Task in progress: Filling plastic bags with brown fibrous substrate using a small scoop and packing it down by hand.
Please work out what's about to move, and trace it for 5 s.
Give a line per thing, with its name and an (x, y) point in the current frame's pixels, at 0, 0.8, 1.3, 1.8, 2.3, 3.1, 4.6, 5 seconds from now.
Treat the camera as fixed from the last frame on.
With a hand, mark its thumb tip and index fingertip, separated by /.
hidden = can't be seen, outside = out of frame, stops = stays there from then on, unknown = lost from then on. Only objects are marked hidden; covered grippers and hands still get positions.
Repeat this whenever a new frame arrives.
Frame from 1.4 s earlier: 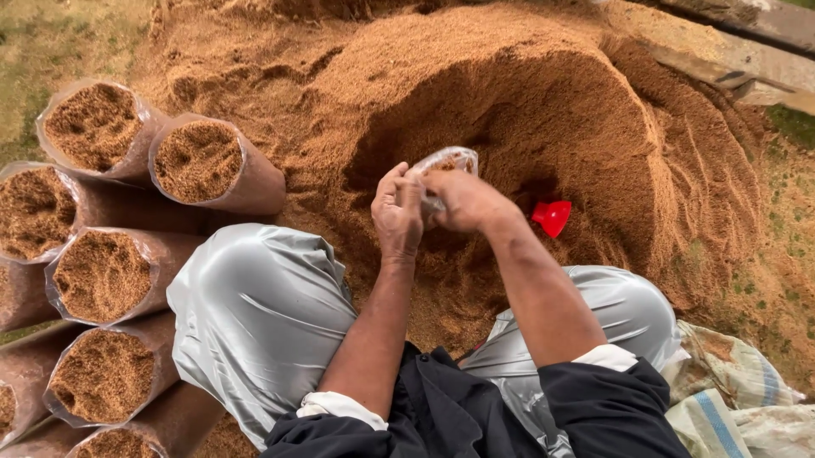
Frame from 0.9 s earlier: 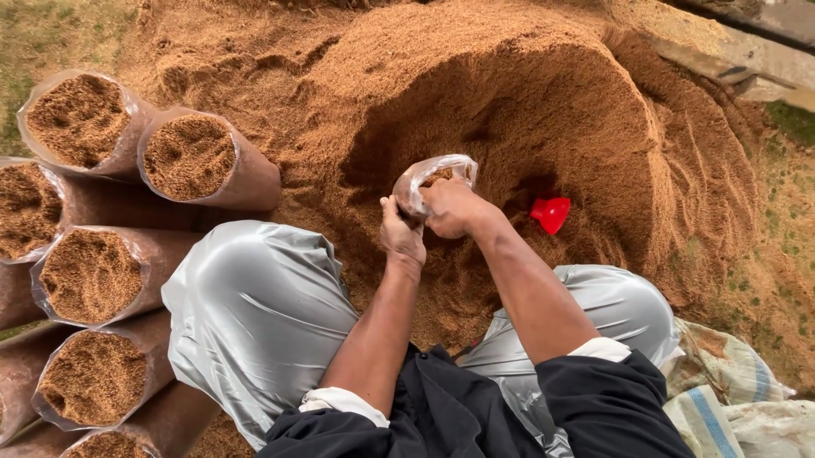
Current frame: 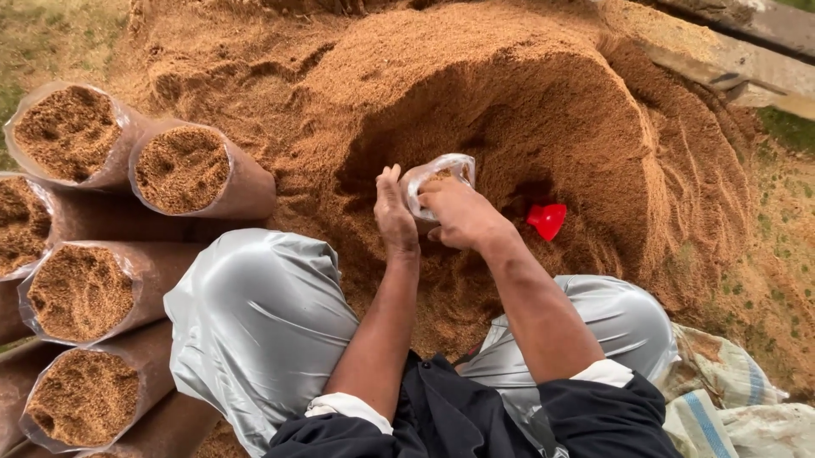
clear plastic bag of brown substrate: (436, 182) (442, 176) (446, 180) (446, 175) (437, 190) (441, 188) (448, 186) (455, 191)
left hand: (387, 178)/(395, 164) (423, 170)/(429, 162) (430, 169)/(417, 136) (458, 198)/(456, 194) (456, 185)/(447, 188) (451, 206)/(445, 199) (415, 187)/(431, 157) (427, 202)/(445, 164)
right hand: (433, 238)/(430, 210) (435, 221)/(430, 193) (467, 184)/(471, 184) (472, 194)/(474, 211) (487, 201)/(487, 222) (485, 210)/(482, 221) (489, 180)/(475, 183) (427, 195)/(427, 203)

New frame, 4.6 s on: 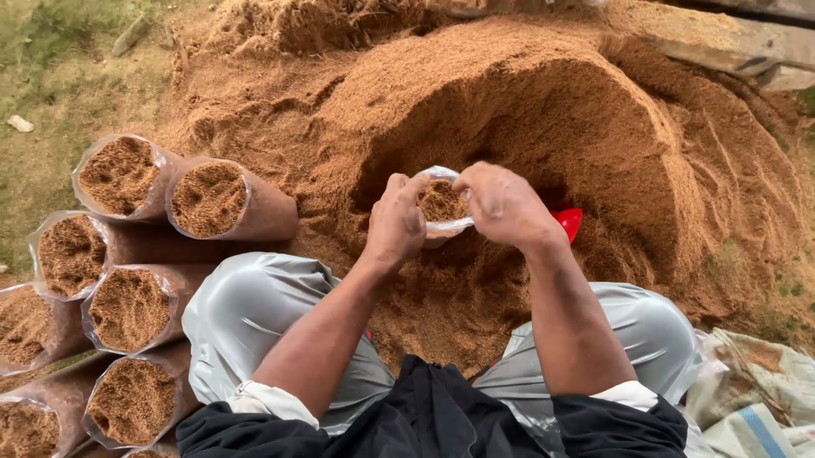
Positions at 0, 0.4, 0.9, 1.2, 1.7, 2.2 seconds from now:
small red plastic scoop: (567, 224) (567, 224) (567, 224) (556, 227) (562, 222) (538, 196)
left hand: (412, 208)/(425, 180) (422, 221)/(437, 185) (425, 212)/(439, 200) (425, 204)/(431, 182) (421, 202)/(433, 183) (418, 205)/(425, 175)
right hand: (474, 196)/(464, 200) (421, 215)/(426, 223) (473, 206)/(463, 199) (551, 216)/(579, 218) (574, 224)/(570, 229) (537, 205)/(564, 193)

